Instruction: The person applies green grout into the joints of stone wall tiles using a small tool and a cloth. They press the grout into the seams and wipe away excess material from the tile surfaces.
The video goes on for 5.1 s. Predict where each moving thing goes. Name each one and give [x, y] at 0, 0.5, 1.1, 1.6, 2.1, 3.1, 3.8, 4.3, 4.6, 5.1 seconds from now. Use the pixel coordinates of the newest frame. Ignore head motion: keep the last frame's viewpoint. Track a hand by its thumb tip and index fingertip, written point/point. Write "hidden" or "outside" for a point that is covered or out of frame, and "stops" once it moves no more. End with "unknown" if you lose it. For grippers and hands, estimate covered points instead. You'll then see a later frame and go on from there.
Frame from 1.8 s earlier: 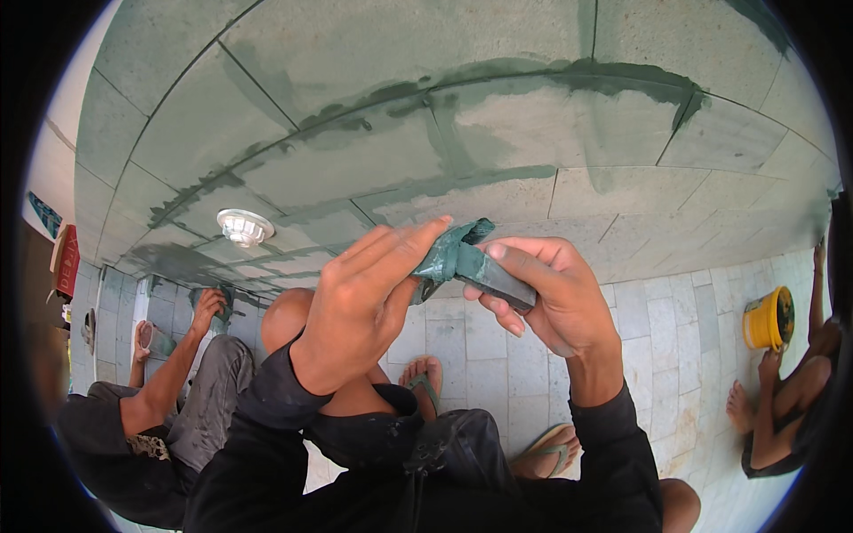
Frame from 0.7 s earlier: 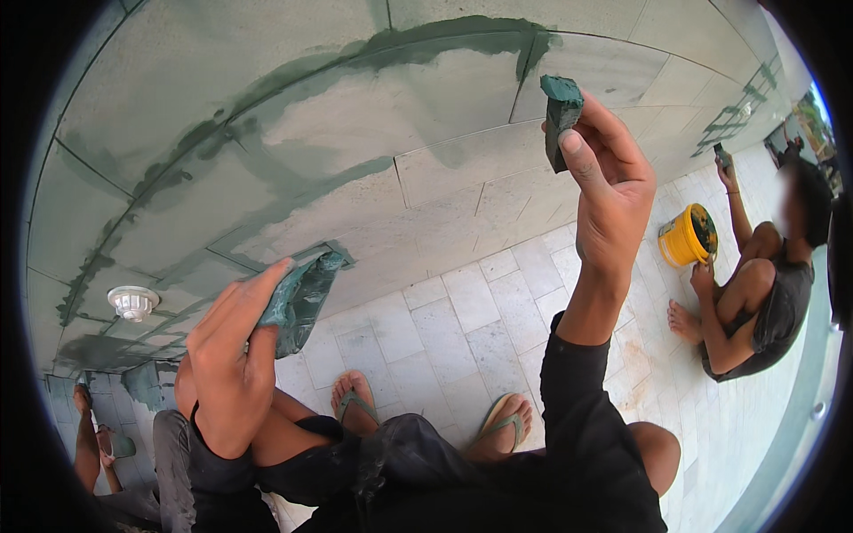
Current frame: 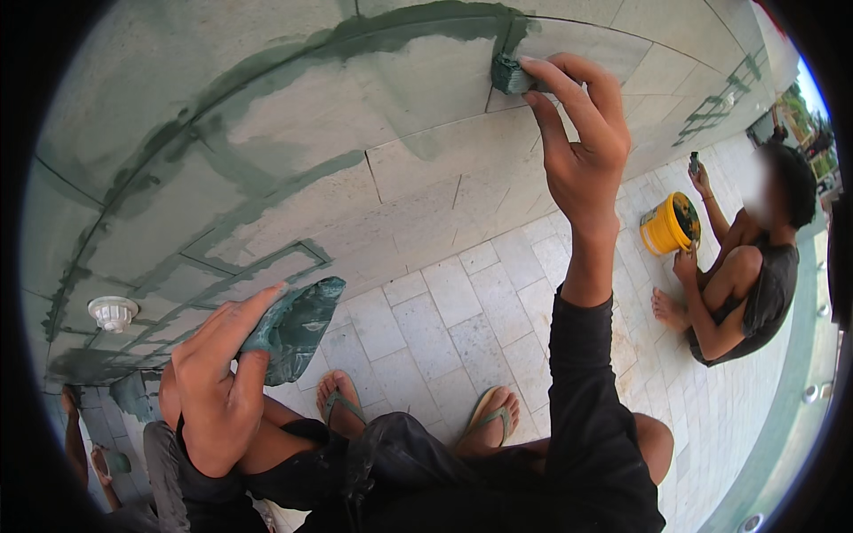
small dark rubber grout spreader: [520, 77] [537, 84] [505, 101] [524, 125] [514, 90] [510, 136] [498, 138] [541, 51] [504, 130] [533, 118]
flat scraper sheet covered in green grout: [296, 326] [296, 330] [298, 327] [311, 332] [304, 339] [310, 335] [297, 338] [301, 336] [300, 337] [311, 346]
left hand: [248, 355]/[267, 290] [245, 350]/[266, 290] [248, 343]/[266, 288] [259, 350]/[280, 292] [254, 355]/[273, 301] [256, 359]/[280, 301] [248, 369]/[267, 306] [253, 370]/[273, 303] [251, 376]/[272, 308] [263, 380]/[286, 314]
right hand: [534, 97]/[526, 66] [541, 108]/[544, 73] [501, 122]/[509, 96] [519, 139]/[528, 106] [500, 97]/[515, 66] [510, 139]/[512, 111] [493, 152]/[499, 123] [546, 61]/[539, 27] [506, 138]/[503, 109] [535, 131]/[533, 105]

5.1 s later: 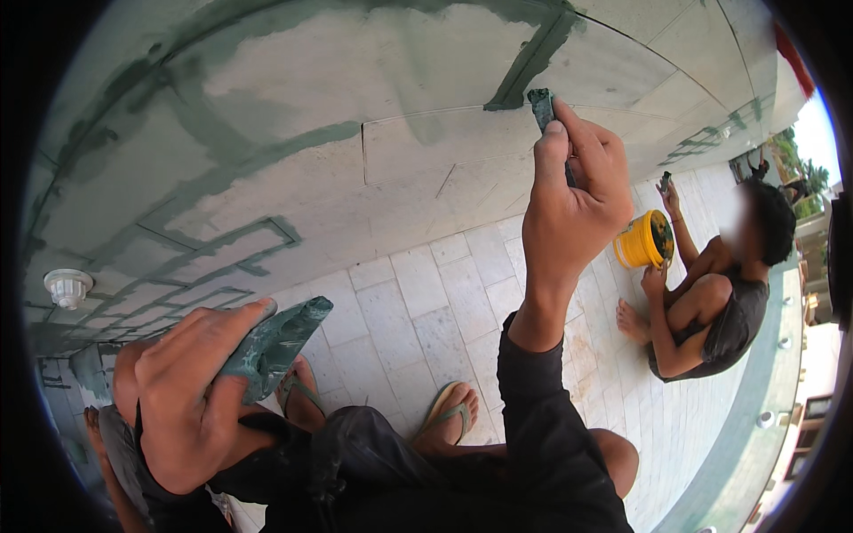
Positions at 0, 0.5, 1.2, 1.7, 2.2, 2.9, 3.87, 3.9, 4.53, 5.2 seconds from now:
small dark rubber grout spreader: [548, 119] [513, 135] [512, 115] [525, 107] [534, 128] [517, 133] [528, 133] [525, 132] [523, 117] [527, 123]
flat scraper sheet covered in green grout: [277, 345] [266, 349] [262, 344] [269, 346] [259, 344] [253, 342] [246, 339] [246, 339] [249, 337] [253, 342]
left hand: [224, 381]/[250, 307] [212, 388]/[240, 310] [209, 379]/[235, 305] [210, 372]/[235, 305] [201, 365]/[228, 305] [198, 361]/[219, 305] [192, 360]/[214, 302] [193, 359]/[215, 301] [194, 355]/[218, 295] [195, 362]/[219, 304]
right hand: [546, 133]/[551, 106] [515, 143]/[526, 121] [488, 124]/[517, 101] [511, 121]/[531, 95] [521, 131]/[534, 112] [504, 129]/[518, 108] [511, 139]/[537, 121] [509, 139]/[535, 120] [519, 134]/[535, 107] [520, 135]/[533, 121]

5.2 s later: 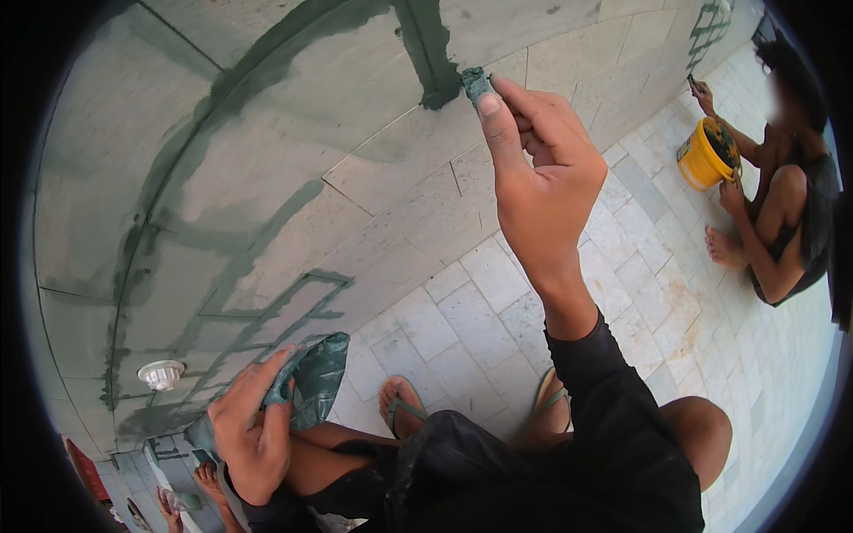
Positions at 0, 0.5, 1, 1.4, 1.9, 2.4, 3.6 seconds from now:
small dark rubber grout spreader: [480, 93] [489, 120] [433, 124] [455, 117] [390, 158] [398, 173] [413, 156]
right hand: [478, 109]/[487, 87] [484, 112]/[494, 88] [425, 141]/[446, 100] [451, 136]/[463, 100] [399, 168]/[405, 138] [398, 180]/[394, 145] [406, 157]/[421, 121]

